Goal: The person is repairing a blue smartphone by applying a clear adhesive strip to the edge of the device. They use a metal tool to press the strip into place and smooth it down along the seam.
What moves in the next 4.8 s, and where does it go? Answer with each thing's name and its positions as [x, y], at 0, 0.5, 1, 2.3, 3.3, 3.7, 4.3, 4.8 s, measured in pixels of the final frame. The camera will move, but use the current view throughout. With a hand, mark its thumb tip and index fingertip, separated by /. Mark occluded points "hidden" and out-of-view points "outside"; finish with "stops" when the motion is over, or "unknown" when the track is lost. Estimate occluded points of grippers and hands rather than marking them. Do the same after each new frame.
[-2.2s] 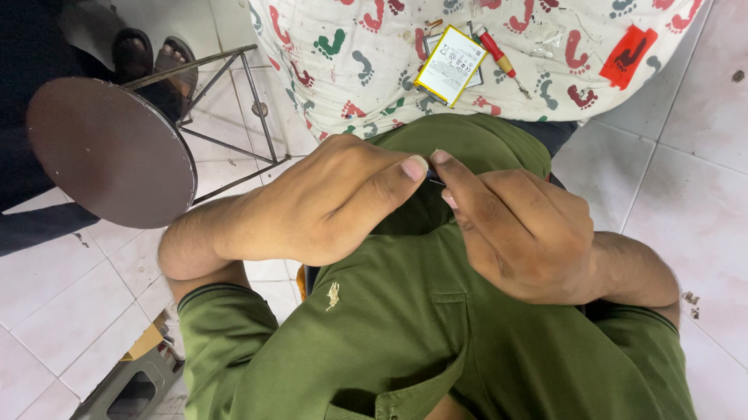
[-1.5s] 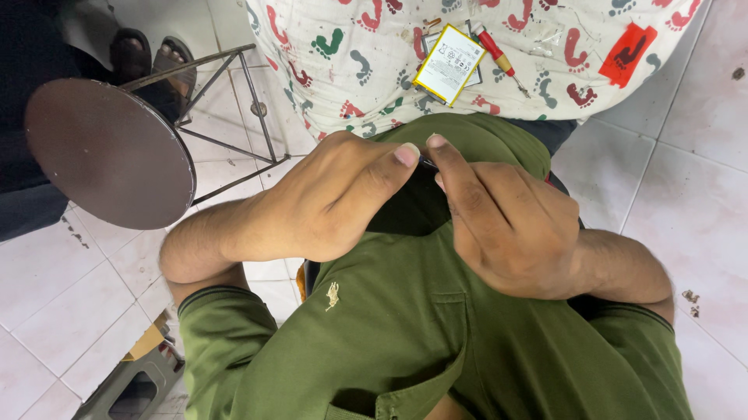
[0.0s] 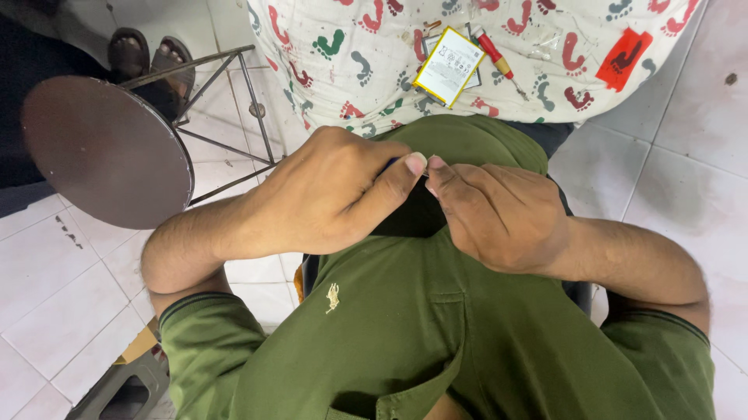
blue smartphone: [411, 205] [415, 208] [415, 210] [417, 217] [424, 218] [430, 225] [432, 226] [427, 216]
left hand: [415, 165]/[387, 188] [415, 166]/[398, 187] [422, 165]/[408, 187] [439, 238]/[418, 210] [447, 235]/[422, 215] [451, 245]/[416, 221] [453, 248]/[415, 224] [450, 239]/[430, 212]
right hand: [439, 175]/[442, 166] [442, 191]/[449, 180] [446, 189]/[449, 176] [461, 221]/[452, 199] [455, 222]/[456, 205] [457, 227]/[466, 216] [459, 226]/[474, 219] [460, 219]/[466, 211]

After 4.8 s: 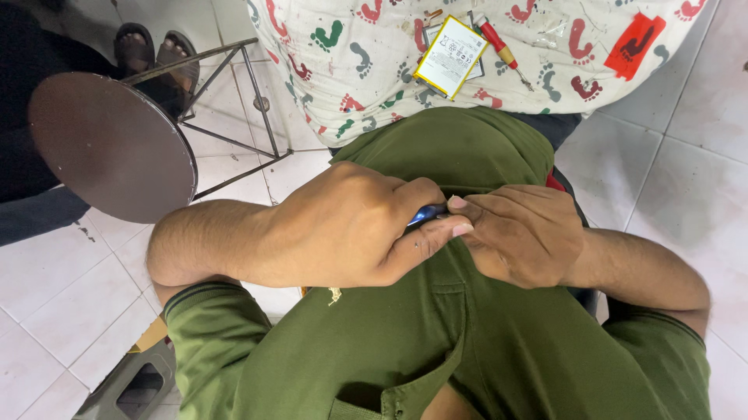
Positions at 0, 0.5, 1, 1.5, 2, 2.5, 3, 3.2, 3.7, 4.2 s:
blue smartphone: [427, 215] [428, 206] [426, 210] [427, 211] [420, 204] [419, 207] [419, 205] stops
left hand: [450, 238]/[430, 210] [451, 226]/[432, 204] [449, 228]/[433, 205] [450, 232]/[436, 206] [450, 221]/[437, 200] [447, 224]/[432, 207] [448, 226]/[432, 204] [446, 220]/[428, 201] stops

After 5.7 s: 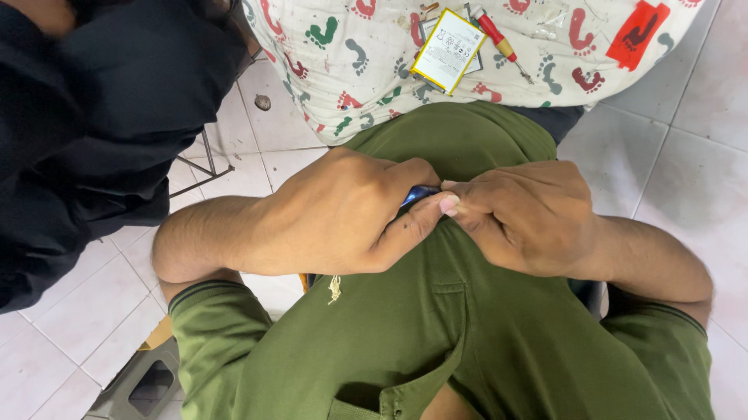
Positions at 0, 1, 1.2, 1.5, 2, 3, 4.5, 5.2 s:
blue smartphone: [418, 196] [427, 204] [424, 200] [426, 196] [428, 214] [429, 202] [429, 217] [430, 211]
left hand: [440, 210]/[413, 199] [447, 222]/[423, 205] [443, 217]/[417, 201] [447, 216]/[415, 198] [447, 243]/[420, 203] [457, 234]/[418, 201] [456, 249]/[421, 205] [455, 232]/[425, 204]
right hand: [449, 203]/[468, 197] [454, 210]/[480, 200] [449, 204]/[474, 200] [453, 201]/[469, 199] [467, 203]/[473, 201] [463, 203]/[476, 200] [469, 210]/[474, 197] [466, 204]/[478, 194]

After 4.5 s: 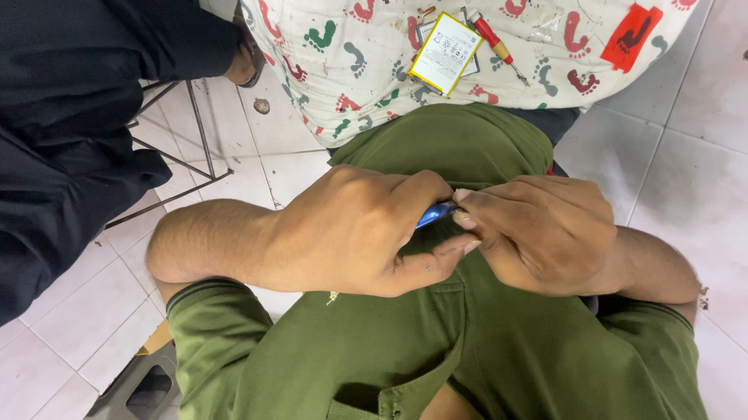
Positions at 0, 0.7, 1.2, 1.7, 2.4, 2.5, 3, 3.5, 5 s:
blue smartphone: [434, 219] [434, 213] [437, 213] [438, 222] [438, 223] [438, 223] [440, 223] [438, 200] [412, 186]
left hand: [460, 251]/[425, 207] [459, 234]/[429, 206] [453, 239]/[422, 206] [460, 267]/[415, 222] [461, 264]/[414, 223] [463, 264]/[415, 222] [461, 263]/[414, 221] [462, 248]/[428, 195] [410, 196]/[404, 176]
right hand: [472, 213]/[478, 200] [470, 207]/[482, 197] [473, 223]/[468, 202] [479, 221]/[470, 209] [477, 221]/[468, 212] [473, 222]/[469, 212] [469, 224]/[469, 212] [470, 202]/[482, 185] [436, 170]/[440, 150]

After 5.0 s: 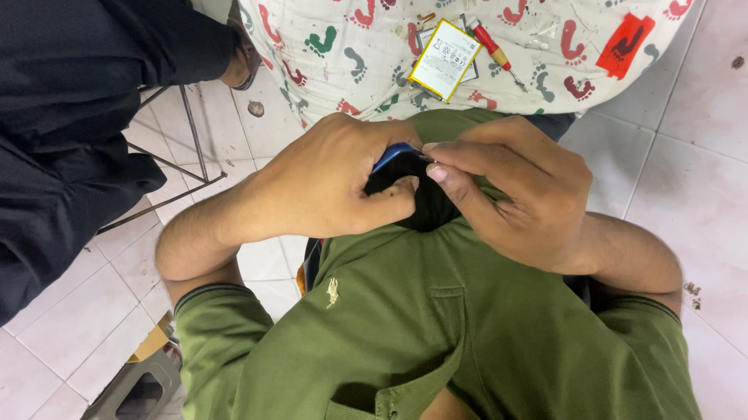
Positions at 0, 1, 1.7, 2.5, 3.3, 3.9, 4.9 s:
blue smartphone: [411, 181] [423, 196] [425, 196] [435, 202] [431, 196] [431, 195] [431, 207]
left hand: [409, 191]/[403, 171] [418, 226]/[409, 191] [421, 227]/[410, 193] [430, 234]/[415, 196] [425, 231]/[417, 189] [422, 228]/[417, 190] [422, 238]/[408, 202]
right hand: [435, 165]/[439, 145] [446, 198]/[454, 188] [449, 202]/[456, 189] [471, 195]/[456, 183] [448, 196]/[454, 189] [447, 198]/[452, 187] [464, 199]/[460, 193]

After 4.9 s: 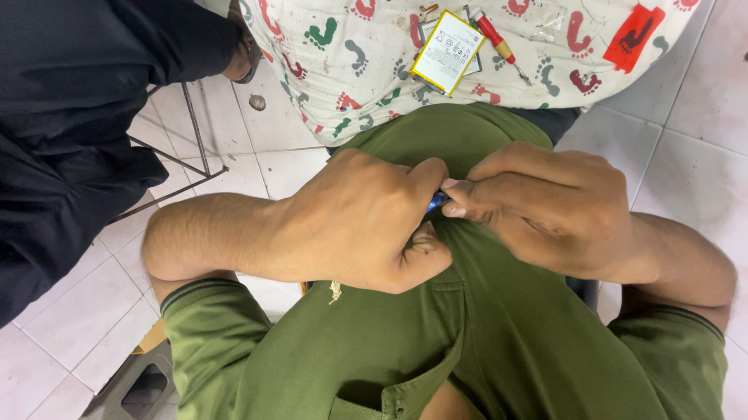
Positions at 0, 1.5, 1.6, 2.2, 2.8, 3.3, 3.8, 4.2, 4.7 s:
blue smartphone: [436, 204] [425, 186] [410, 176] [418, 184] [395, 254] [384, 239] [384, 236] [386, 238] [377, 230]
thin metal tool: hidden [536, 165] [529, 168] [440, 65] [522, 150] [541, 191] [579, 205] [544, 265] [531, 309]
left hand: [427, 236]/[412, 199] [406, 181]/[410, 166] [382, 159]/[395, 146] [391, 175]/[406, 155] [349, 241]/[393, 222] [363, 217]/[400, 205] [363, 210]/[399, 203] [346, 227]/[406, 210] [357, 268]/[406, 216]
right hand: [470, 196]/[466, 191] [487, 157]/[493, 149] [479, 158]/[484, 152] [377, 89]/[396, 62] [512, 141]/[505, 115] [578, 137]/[552, 106] [538, 194]/[507, 161] [486, 230]/[497, 190] [427, 261]/[453, 243]

